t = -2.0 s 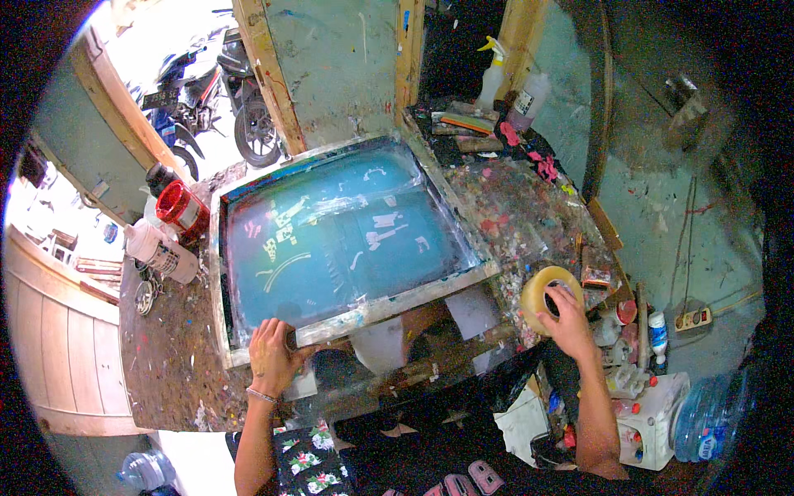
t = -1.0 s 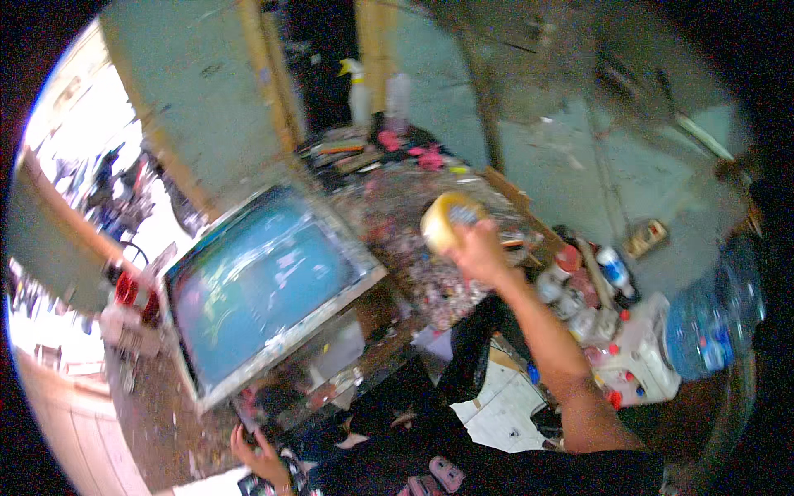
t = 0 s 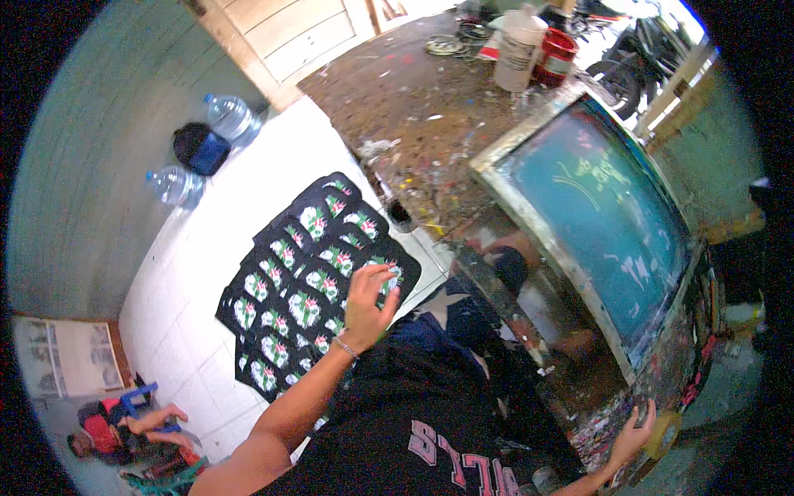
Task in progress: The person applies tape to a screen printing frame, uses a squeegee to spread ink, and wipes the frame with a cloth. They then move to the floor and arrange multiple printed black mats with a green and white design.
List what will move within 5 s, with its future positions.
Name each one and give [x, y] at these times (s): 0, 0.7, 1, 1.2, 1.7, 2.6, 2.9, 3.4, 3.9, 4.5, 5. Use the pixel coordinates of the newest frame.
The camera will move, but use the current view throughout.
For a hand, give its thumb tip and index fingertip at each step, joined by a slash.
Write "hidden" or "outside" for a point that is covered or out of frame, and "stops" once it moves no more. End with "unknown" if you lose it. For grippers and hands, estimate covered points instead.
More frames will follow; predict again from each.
left hand: [393, 288]/[389, 273] [408, 215]/[373, 196] [456, 222]/[405, 198] [448, 236]/[395, 208] [439, 253]/[387, 230] [470, 241]/[425, 226] [413, 241]/[400, 248] [233, 251]/[251, 281] [221, 141]/[223, 151] [171, 186]/[188, 201] [143, 218]/[158, 231]
right hand: [638, 408]/[652, 400] [633, 342]/[640, 323] [583, 327]/[587, 308] [509, 306]/[513, 284] [497, 270]/[497, 258] [480, 414]/[494, 409] [463, 365]/[472, 359] [392, 156]/[390, 156] [257, 101]/[264, 101] [201, 111]/[202, 115] [132, 220]/[136, 219]

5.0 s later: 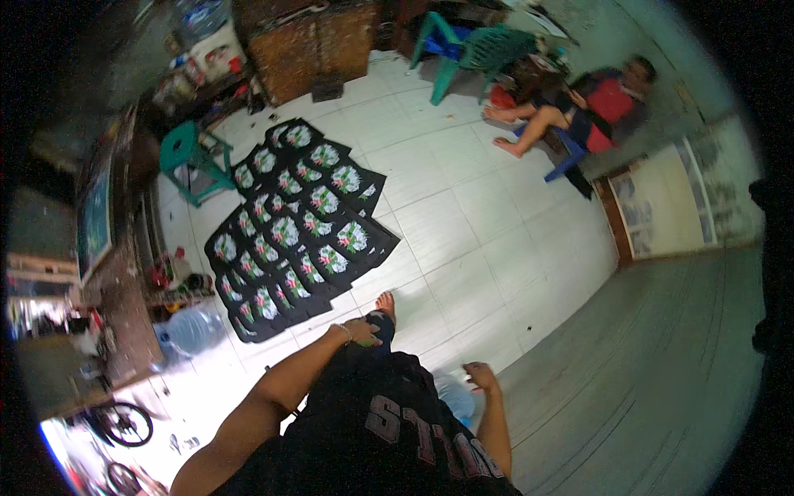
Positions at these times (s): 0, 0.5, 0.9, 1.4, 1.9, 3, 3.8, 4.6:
black mat with green and white print: [352, 237] [352, 237] [352, 237] [352, 237] [354, 235] [374, 236] [387, 230] [409, 211]
left hand: [382, 348]/[377, 331] [420, 298]/[410, 307] [508, 305]/[506, 309] [389, 247]/[375, 246] [381, 238]/[364, 233] [402, 245]/[400, 244] [386, 239]/[381, 238] [373, 236]/[361, 233]
right hand: [461, 368]/[465, 371] [507, 270]/[512, 269] [519, 253]/[526, 256] [386, 232]/[384, 229] [377, 231]/[382, 232] [393, 236]/[398, 235] [398, 226]/[396, 225] [423, 207]/[420, 204]

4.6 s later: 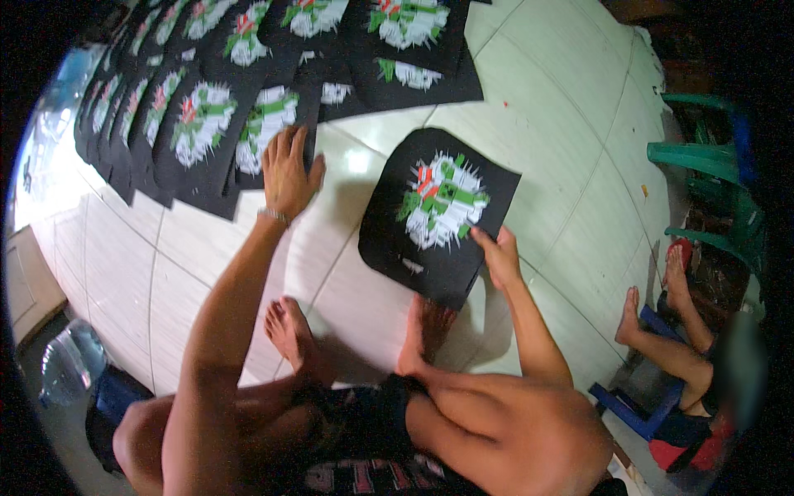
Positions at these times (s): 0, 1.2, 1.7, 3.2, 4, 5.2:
black mat with green and white print: [440, 208] [426, 200] [466, 183] hidden hidden hidden
black mat with green and white print: [267, 128] [283, 127] [393, 196] [492, 146] hidden hidden
black mat with green and white print: [409, 76] [409, 76] [409, 76] [457, 215] [455, 193] [458, 207]
black mat with green and white print: [407, 21] [407, 21] [407, 21] [407, 21] [416, 43] [428, 105]
left hand: [318, 157]/[303, 125] [309, 165]/[301, 159] [428, 248]/[427, 217] [428, 286]/[441, 269] [433, 99]/[435, 82] [426, 177]/[440, 167]
right hand: [473, 229]/[474, 217] [452, 226]/[451, 215] [456, 219]/[452, 215] [476, 229]/[479, 219] [473, 220]/[477, 213] [474, 229]/[477, 217]

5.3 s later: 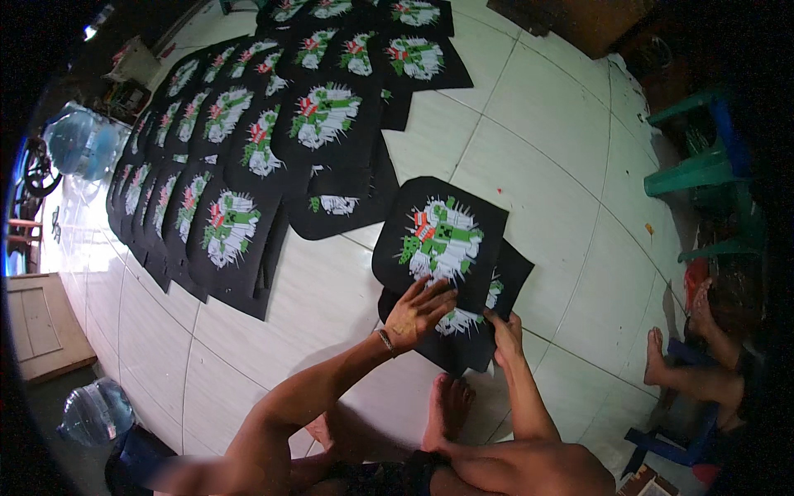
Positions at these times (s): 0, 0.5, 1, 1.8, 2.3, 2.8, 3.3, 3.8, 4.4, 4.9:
black mat with green and white print: [478, 312] [495, 302] [497, 301] [451, 332] [447, 333] [446, 332] [446, 332] [445, 333] [454, 290] [453, 293]
black mat with green and white print: [440, 242] [443, 255] [443, 256] [443, 255] [442, 254] [442, 254] [441, 254] [442, 253] [515, 218] [511, 216]
left hand: [437, 315]/[452, 304] [434, 333]/[442, 322] [443, 344]/[451, 333] [448, 369]/[456, 358] [446, 371]/[454, 359] unknown
right hand: [484, 311]/[486, 302] [482, 311]/[485, 304] [482, 311]/[484, 303] [480, 313]/[490, 302] [476, 293]/[477, 303] [475, 294]/[478, 306] [474, 291]/[479, 303] [474, 292]/[479, 303] [551, 244]/[548, 247] [479, 322]/[484, 327]

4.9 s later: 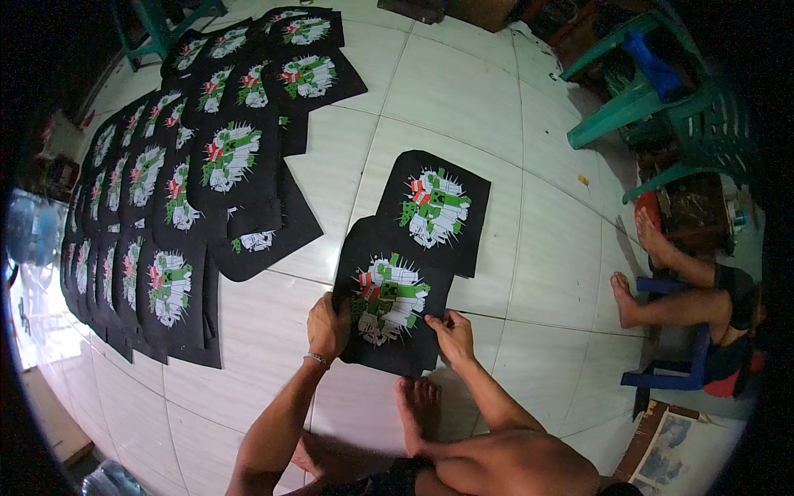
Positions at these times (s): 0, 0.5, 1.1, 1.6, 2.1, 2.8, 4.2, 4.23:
black mat with green and white print: [390, 299] [341, 310] [357, 320] [350, 319] hidden hidden hidden hidden
black mat with green and white print: [258, 242] [258, 242] [262, 236] [259, 226] [349, 315] [350, 321] hidden hidden
black mat with green and white print: [231, 156] [231, 156] [231, 156] [231, 156] [231, 156] [239, 164] [361, 305] [360, 302]
black mat with green and white print: hidden hidden hidden hidden [255, 221] hidden [246, 253] [244, 249]
left hand: [345, 302]/[337, 302] [293, 322]/[299, 323] [293, 250]/[279, 224] [277, 235]/[276, 225] [368, 386]/[378, 365] [261, 215]/[256, 200] [265, 290]/[252, 267] [266, 289]/[253, 267]
right hand: [427, 319]/[434, 322] [389, 316]/[396, 312] [396, 344]/[391, 327] [388, 343]/[387, 323] [377, 340]/[379, 329] [379, 338]/[381, 324] [392, 334]/[395, 322] [392, 333]/[395, 321]

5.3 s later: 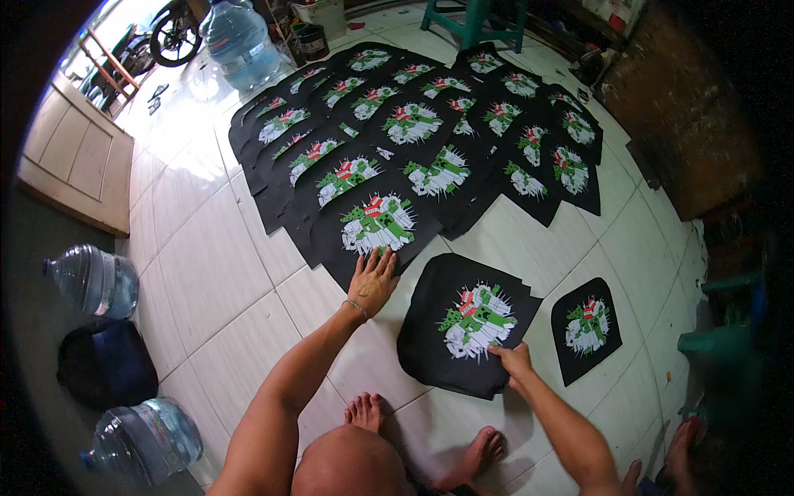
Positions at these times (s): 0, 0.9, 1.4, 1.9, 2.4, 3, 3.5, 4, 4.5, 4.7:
black mat with green and white print: [377, 224] [453, 329] [457, 333] [455, 326] [451, 324] [459, 269] [433, 268] hidden hidden hidden
black mat with green and white print: hidden [374, 232] [375, 237] [374, 237] [369, 237] [430, 323] [413, 325] hidden hidden hidden
black mat with green and white print: [346, 180] [346, 180] [346, 180] [346, 180] [346, 180] [346, 180] [352, 187] [422, 296] [426, 312] [426, 312]
left hand: [399, 282]/[392, 254] [415, 289]/[410, 267] [393, 270]/[390, 261] [392, 272]/[387, 254] [389, 262]/[384, 261] [387, 281]/[381, 254] [348, 233]/[344, 228] [439, 373]/[441, 348] [395, 359]/[398, 329] [364, 256]/[345, 220]
right hand: [489, 348]/[492, 339] [466, 358]/[471, 345] [471, 362]/[475, 351] [469, 354]/[478, 345] [465, 354]/[472, 343] [449, 348]/[455, 335] [435, 348]/[440, 335] [443, 344]/[442, 337] [432, 342]/[441, 328] [431, 345]/[440, 331]

